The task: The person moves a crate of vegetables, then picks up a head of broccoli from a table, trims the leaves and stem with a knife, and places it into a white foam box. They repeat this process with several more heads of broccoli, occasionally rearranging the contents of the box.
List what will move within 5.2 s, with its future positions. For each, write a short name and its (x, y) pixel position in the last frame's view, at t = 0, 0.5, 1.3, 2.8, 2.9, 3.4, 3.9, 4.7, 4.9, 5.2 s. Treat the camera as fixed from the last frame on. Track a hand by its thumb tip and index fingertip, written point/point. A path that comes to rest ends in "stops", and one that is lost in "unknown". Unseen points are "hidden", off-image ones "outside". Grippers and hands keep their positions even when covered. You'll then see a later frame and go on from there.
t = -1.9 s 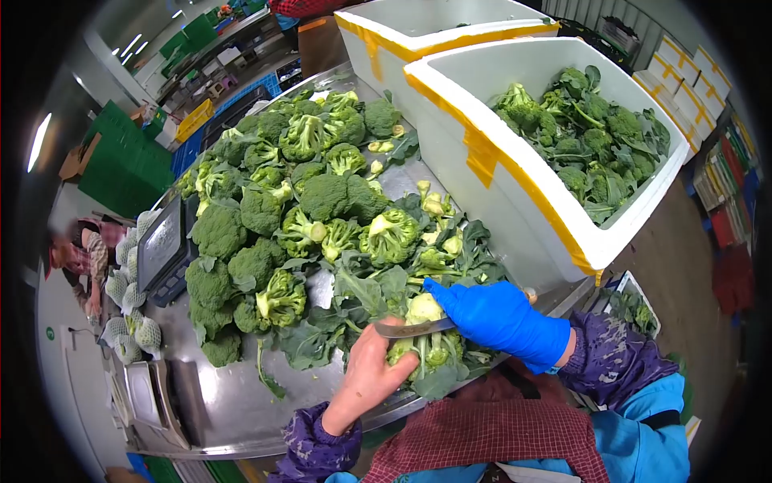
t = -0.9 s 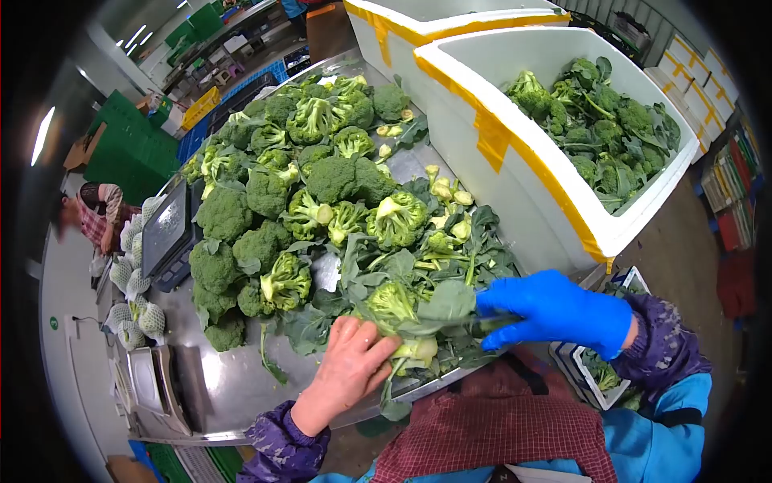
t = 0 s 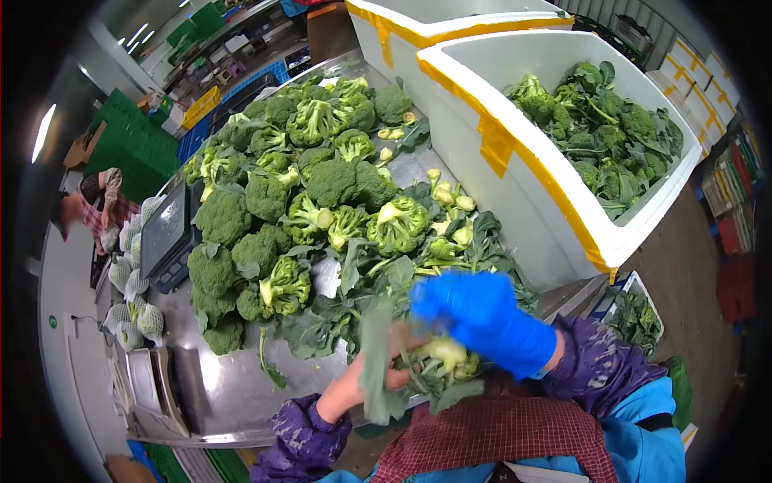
curved trimming knife: (422, 326) (444, 332) (444, 299) (498, 322) (501, 310) hidden hidden hidden hidden hidden
small leafy broccoli head: (437, 361) (407, 320) (376, 306) hidden hidden hidden hidden hidden (199, 351) (199, 351)
large round broccoli head: hidden hidden hidden (616, 193) (616, 193) (616, 193) (616, 193) (616, 193) (618, 178) (618, 137)
left hand: (412, 370)/(423, 346) (390, 357)/(404, 337) (351, 333)/(348, 310) (171, 256)/(160, 246) (182, 223)/(169, 212) (480, 58)/(480, 58) (625, 159)/(627, 150) (627, 200)/(639, 179) (631, 179)/(642, 154) (639, 135)/(620, 99)
right hand: (432, 323)/(417, 300) (473, 332)/(475, 325) (444, 316)/(436, 298) (494, 336)/(475, 322) (498, 330)/(479, 321) (560, 310)/(557, 293) unknown

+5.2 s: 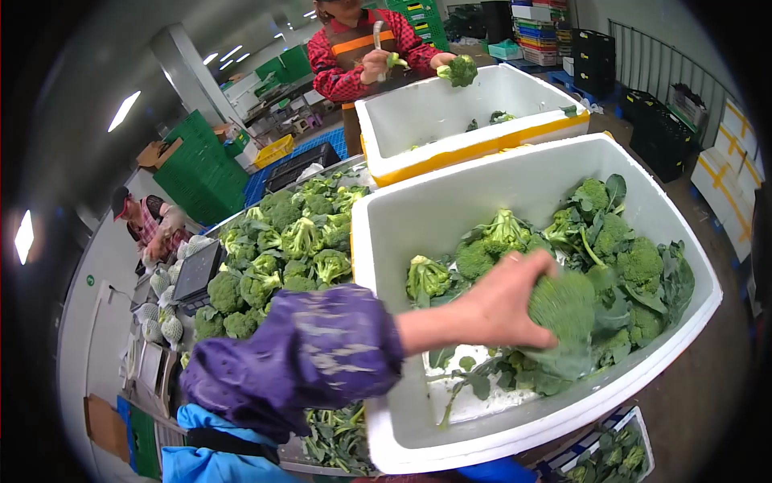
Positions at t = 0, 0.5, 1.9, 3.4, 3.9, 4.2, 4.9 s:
curved trimming knife: hidden (371, 459) (325, 432) (340, 419) (291, 430) (287, 436) (319, 430)
large round broccoli head: (561, 312) (317, 327) (337, 392) (294, 420) (287, 405) (280, 412) (272, 391)
left hand: (545, 338)/(545, 276) (245, 334)/(280, 320) (285, 436)/(270, 391) (262, 435)/(261, 405) (268, 431)/(246, 400) (254, 428)/(249, 410) (228, 388)/(253, 387)

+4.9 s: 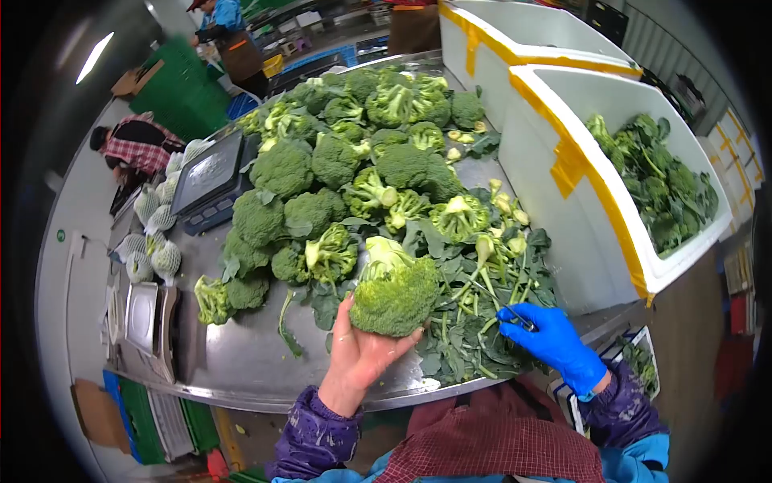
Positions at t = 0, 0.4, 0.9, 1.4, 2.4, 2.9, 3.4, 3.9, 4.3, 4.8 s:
curved trimming knife: (511, 314) (505, 315) (527, 322) (530, 336) hidden hidden hidden hidden hidden (525, 274)
large round broccoli head: (394, 291) (319, 293) (166, 268) (191, 253) hidden hidden hidden hidden hidden (218, 253)
broccoli head with long leaves: (683, 181) (683, 181) (683, 181) (683, 181) (683, 181) (683, 181) (685, 184) (691, 153) (628, 118) (475, 265)
left hand: (352, 293)/(391, 282) (295, 299)/(324, 282) (199, 262)/(168, 267) (216, 258)/(184, 248) (574, 75)/(571, 77) (688, 164)/(687, 158) (683, 194)/(688, 168) (697, 161)/(691, 130) (640, 88)/(620, 83) (472, 262)/(449, 242)
right hand: (505, 331)/(507, 316) (504, 343)/(501, 332) (524, 347)/(523, 336) (530, 359)/(529, 352) (587, 335)/(579, 319) (612, 332)/(605, 328) (617, 323)/(612, 321) (617, 323)/(610, 312) (601, 345)/(593, 333) (517, 310)/(524, 253)

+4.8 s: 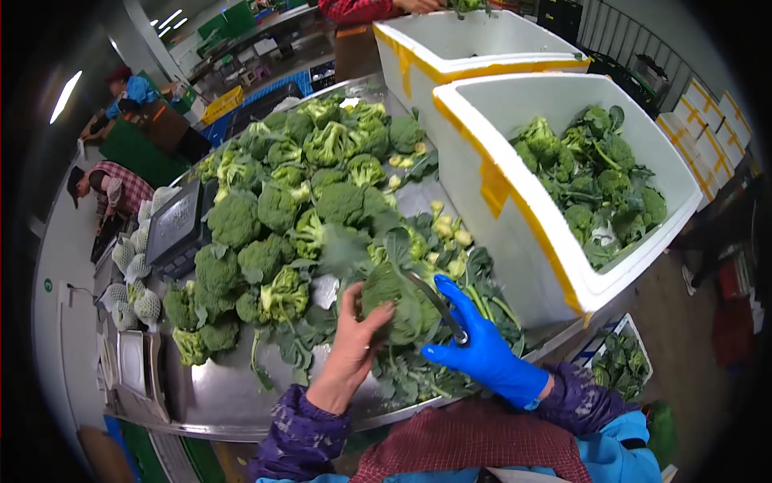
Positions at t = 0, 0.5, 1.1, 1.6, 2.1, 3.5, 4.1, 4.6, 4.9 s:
curved trimming knife: (442, 309) (464, 316) (469, 341) hidden hidden (721, 205) (719, 211) (717, 216) (713, 210)
broccoli head with long leaves: (398, 302) (413, 309) (417, 315) (456, 332) (531, 379) (617, 154) stops
thick-stalked broccoli head: (651, 205) (651, 205) (651, 205) (651, 205) (651, 205) (651, 205) (653, 202) (658, 191) (648, 129)
left hand: (386, 304)/(371, 284) (376, 327)/(370, 302) (388, 343)/(383, 310) (447, 365)/(457, 336) (522, 385)/(547, 337) (640, 172)/(634, 171) (665, 214)/(657, 178) (667, 178)/(647, 151) (649, 105)/(635, 103)
right hand: (431, 346)/(443, 287) (437, 327)/(441, 345) (451, 342)/(450, 327) (521, 369)/(512, 347) (599, 375)/(585, 355) (709, 203)/(687, 206) (712, 205)/(687, 208) (705, 207)/(687, 208) (698, 210)/(688, 203)

